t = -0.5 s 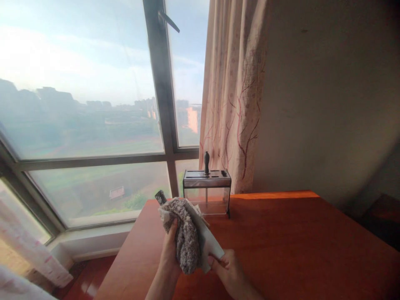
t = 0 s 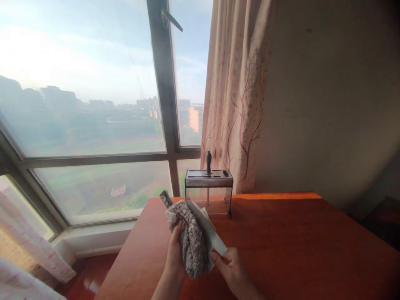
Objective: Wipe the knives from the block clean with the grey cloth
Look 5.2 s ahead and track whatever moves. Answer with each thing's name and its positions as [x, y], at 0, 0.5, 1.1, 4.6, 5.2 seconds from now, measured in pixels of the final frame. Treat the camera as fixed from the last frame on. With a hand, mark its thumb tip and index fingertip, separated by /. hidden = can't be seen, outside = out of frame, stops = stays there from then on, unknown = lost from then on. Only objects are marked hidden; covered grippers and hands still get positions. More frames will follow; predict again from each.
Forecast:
grey fluffy cloth: [191, 238] [190, 237] [198, 243] hidden [205, 241]
steel cleaver with dark handle: [202, 228] [200, 228] [198, 217] [196, 189] [195, 190]
left hand: [185, 223]/[193, 221] [186, 223]/[192, 220] [195, 226]/[195, 224] unknown
right hand: [212, 253]/[215, 273] [210, 257]/[213, 274] [239, 233]/[229, 239] [191, 167]/[190, 155] [206, 158]/[208, 145]

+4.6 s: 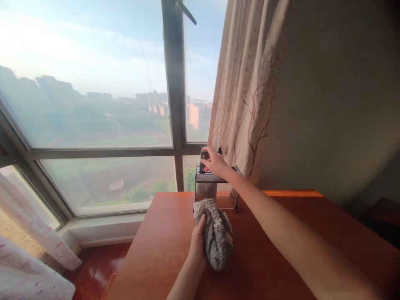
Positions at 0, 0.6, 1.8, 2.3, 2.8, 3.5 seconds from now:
grey fluffy cloth: hidden [215, 233] hidden hidden [185, 218] [198, 223]
black-handled sharpening steel: [219, 168] [218, 171] [238, 133] [233, 193] [210, 226] [204, 229]
right hand: [202, 162]/[201, 151] [216, 153]/[219, 141] [248, 102]/[250, 93] [262, 187]/[269, 180] [233, 221]/[231, 230] [220, 237]/[220, 251]

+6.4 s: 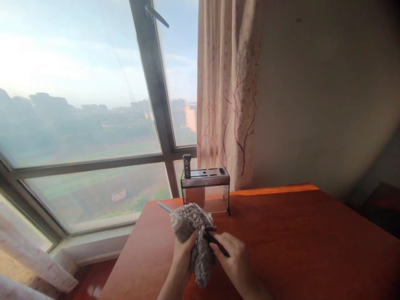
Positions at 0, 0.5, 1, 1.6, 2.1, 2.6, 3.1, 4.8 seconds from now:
grey fluffy cloth: [196, 238] [183, 234] [171, 230] [191, 234] [188, 232] [185, 231] [181, 229] [187, 232]
right hand: [213, 244]/[210, 240] [211, 246]/[205, 234] [220, 236]/[215, 239] [218, 235]/[213, 244] [218, 233]/[213, 242] [216, 236]/[213, 238] [226, 227]/[225, 244] [218, 238]/[211, 238]

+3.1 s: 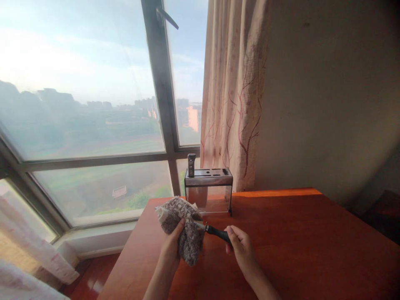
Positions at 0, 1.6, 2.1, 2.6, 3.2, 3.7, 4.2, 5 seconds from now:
grey fluffy cloth: [183, 227] [188, 230] [191, 232] [188, 231] [180, 229] [194, 233] [186, 230] [191, 232]
black-handled sharpening steel: [199, 225] [194, 228] [196, 228] [190, 228] [196, 230] [198, 230] [191, 227] [194, 228]
left hand: [186, 220]/[186, 218] [190, 223]/[191, 221] [194, 226]/[192, 221] [190, 224]/[189, 222] [184, 221]/[185, 219] [197, 227]/[193, 224] [189, 222]/[189, 220] [194, 225]/[191, 222]
right hand: [228, 227]/[226, 243] [219, 237]/[212, 237] [220, 235]/[214, 240] [212, 248]/[207, 237] [222, 237]/[214, 238] [222, 236]/[214, 242] [219, 242]/[209, 237] [217, 240]/[212, 233]

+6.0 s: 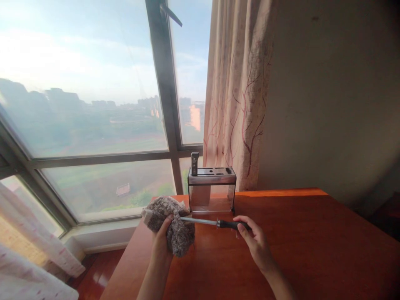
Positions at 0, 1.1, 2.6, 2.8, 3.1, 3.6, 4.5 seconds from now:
grey fluffy cloth: [171, 223] [189, 228] [195, 231] [192, 229] [171, 223] [167, 223] [192, 229]
black-handled sharpening steel: [211, 223] [197, 224] [199, 227] [197, 226] [205, 227] [202, 226] [200, 227]
left hand: [173, 217]/[171, 210] [190, 221]/[190, 217] [198, 225]/[194, 220] [194, 223]/[191, 217] [173, 216]/[171, 210] [169, 216]/[167, 210] [194, 222]/[190, 217]
right hand: [240, 225]/[235, 222] [221, 238]/[218, 229] [220, 235]/[221, 253] [222, 234]/[225, 254] [231, 227]/[235, 249] [225, 238]/[225, 230] [225, 230]/[227, 250]

